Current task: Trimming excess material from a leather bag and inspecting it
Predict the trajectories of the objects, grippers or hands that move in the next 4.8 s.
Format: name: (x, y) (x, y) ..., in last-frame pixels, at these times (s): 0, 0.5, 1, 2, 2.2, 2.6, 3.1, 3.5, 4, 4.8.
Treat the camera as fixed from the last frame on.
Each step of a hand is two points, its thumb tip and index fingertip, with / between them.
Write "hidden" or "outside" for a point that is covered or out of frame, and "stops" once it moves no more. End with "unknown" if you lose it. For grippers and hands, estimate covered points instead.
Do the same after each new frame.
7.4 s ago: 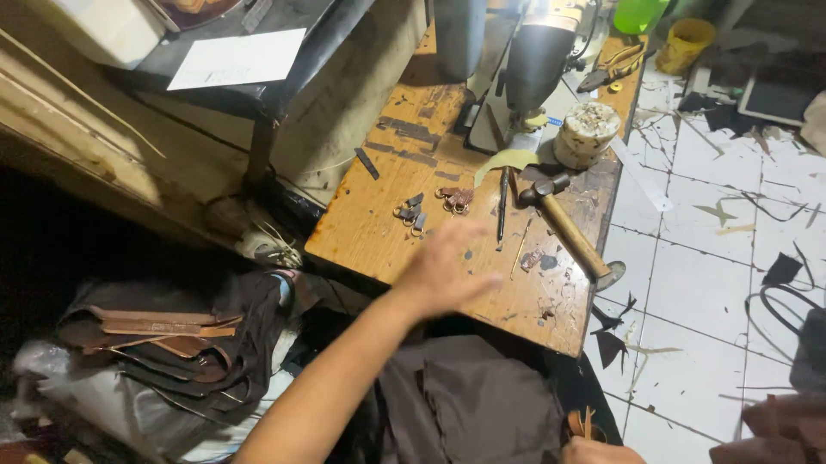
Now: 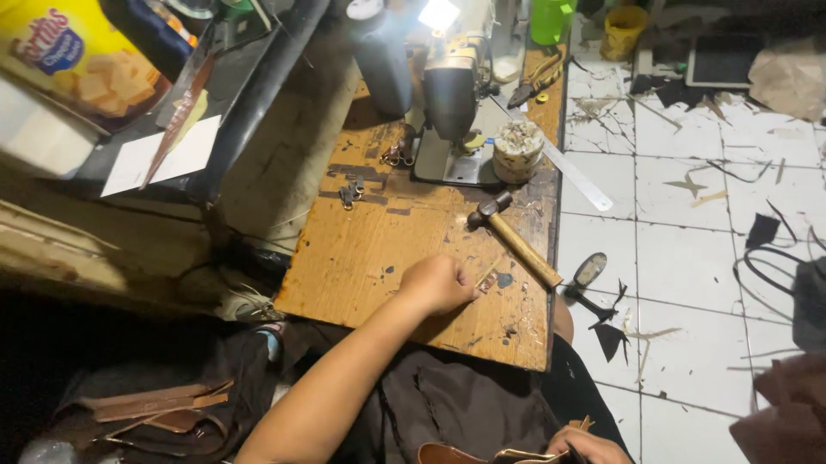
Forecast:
dark brown bag with leather zipper trim: (471, 412) (467, 409) (463, 405) (468, 415) (469, 421) (462, 422) (480, 452) (469, 440) (434, 395) (457, 307)
large black-handled scissors: hidden hidden hidden hidden hidden hidden hidden hidden (651, 433) (547, 321)
wooden-handled hammer: (514, 241) (514, 241) (514, 241) (485, 184) (482, 190) (462, 190) stops
left hand: (479, 293)/(463, 296) (278, 133)/(276, 146) (205, 69)/(196, 72) (469, 190)/(478, 176) (453, 195)/(479, 173) (415, 262)/(366, 227) (608, 440)/(651, 374) (499, 354)/(516, 328) (309, 405)/(319, 396) (380, 360)/(346, 323)

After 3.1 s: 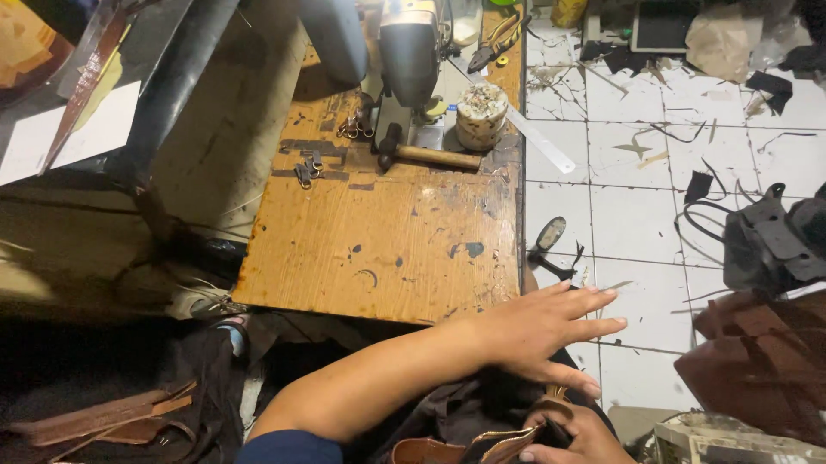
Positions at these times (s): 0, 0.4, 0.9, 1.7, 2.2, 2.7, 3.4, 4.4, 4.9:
dark brown bag with leather zipper trim: (465, 419) (453, 410) (422, 372) (434, 278) (440, 268) (460, 258) (461, 266) stops
large black-handled scissors: hidden hidden (637, 381) (525, 284) (527, 298) (528, 310) (597, 310) (519, 384) (500, 373)
left hand: (589, 392)/(626, 325) (480, 322)/(493, 294) (286, 400)/(296, 388) (358, 342)/(317, 307) (377, 353)/(338, 263) (388, 343)/(394, 341) (390, 371)/(401, 357) (397, 335)/(406, 329) (387, 342)/(407, 328)
right hand: (521, 451)/(530, 438) (521, 446)/(528, 433) (565, 361)/(563, 342) (495, 289)/(488, 277) (506, 247)/(498, 246) (525, 307)/(509, 291) (573, 263)/(573, 257) (525, 391)/(510, 388) (506, 387)/(499, 382)

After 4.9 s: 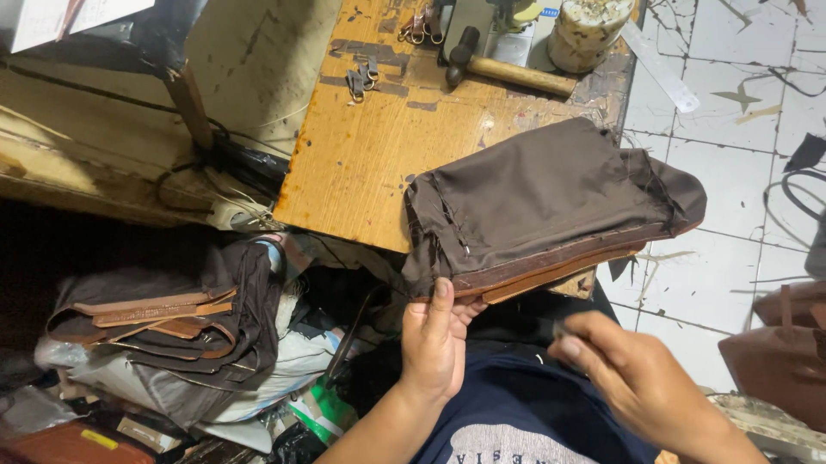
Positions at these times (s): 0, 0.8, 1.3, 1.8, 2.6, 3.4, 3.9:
large black-handled scissors: (563, 333) (496, 292) (551, 322) (543, 311) (549, 324) (534, 322) (551, 367)
left hand: (442, 281)/(464, 269) (454, 294)/(484, 287) (441, 285)/(465, 291) (459, 291)/(468, 296) (473, 295)/(482, 279) (500, 340)/(514, 343) (532, 365)/(541, 358)
right hand: (569, 348)/(559, 341) (497, 301)/(492, 301) (532, 330)/(530, 296) (543, 328)/(529, 306) (500, 304)/(499, 294) (516, 326)/(516, 297) (533, 381)/(550, 364)

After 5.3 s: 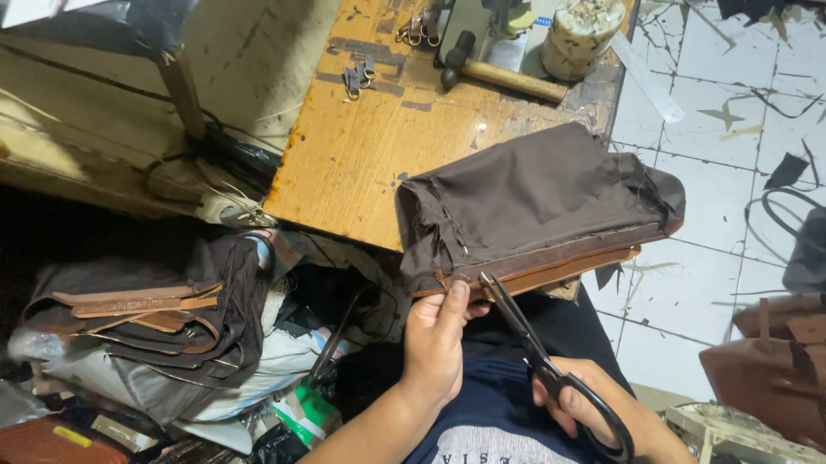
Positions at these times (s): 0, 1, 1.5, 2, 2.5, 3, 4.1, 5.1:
dark brown bag with leather zipper trim: (536, 213) (540, 224) (461, 257) (444, 228) (400, 201) (406, 167) (417, 149) (413, 168)
large black-handled scissors: (542, 361) (730, 281) (658, 291) (512, 315) (495, 220) (514, 187) (512, 144) (512, 144)
wooden-handled hammer: (501, 77) (501, 77) (501, 77) (501, 77) (501, 77) (501, 77) (487, 82) (481, 106)
left hand: (460, 286)/(479, 292) (452, 282)/(430, 246) (346, 306)/(333, 277) (307, 275)/(320, 259) (302, 233)/(302, 240) (329, 197)/(322, 186) (336, 190)/(318, 177) (333, 193)/(324, 189)
right hand: (565, 389)/(540, 406) (641, 283)/(644, 273) (571, 312)/(596, 310) (502, 303)/(508, 310) (503, 258)/(539, 245) (540, 211)/(545, 199) (520, 126)/(530, 126) (520, 92)/(519, 91)

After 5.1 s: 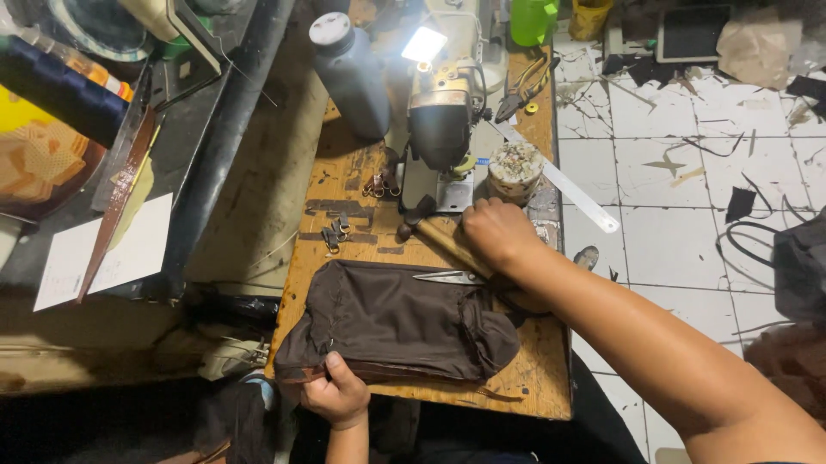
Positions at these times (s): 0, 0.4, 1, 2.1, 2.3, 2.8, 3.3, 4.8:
dark brown bag with leather zipper trim: (398, 322) (395, 324) (396, 325) (410, 356) (421, 359) (422, 373) (439, 382) (445, 376)
large black-handled scissors: (467, 278) (467, 278) (467, 278) (583, 305) (637, 342) outside outside outside
slim dark metal tool: hidden (546, 197) (524, 165) (517, 185) stops
left hand: (330, 356)/(321, 347) (331, 358)/(322, 348) (331, 361)/(316, 342) (328, 427)/(344, 425) (356, 427)/(371, 431) (360, 454)/(376, 447) (419, 454)/(431, 439) (398, 450)/(405, 435)
right hand: (479, 225)/(478, 221) (549, 210)/(537, 198) (549, 186)/(539, 160) (621, 329)/(651, 327) (635, 367)/(662, 372) outside outside outside

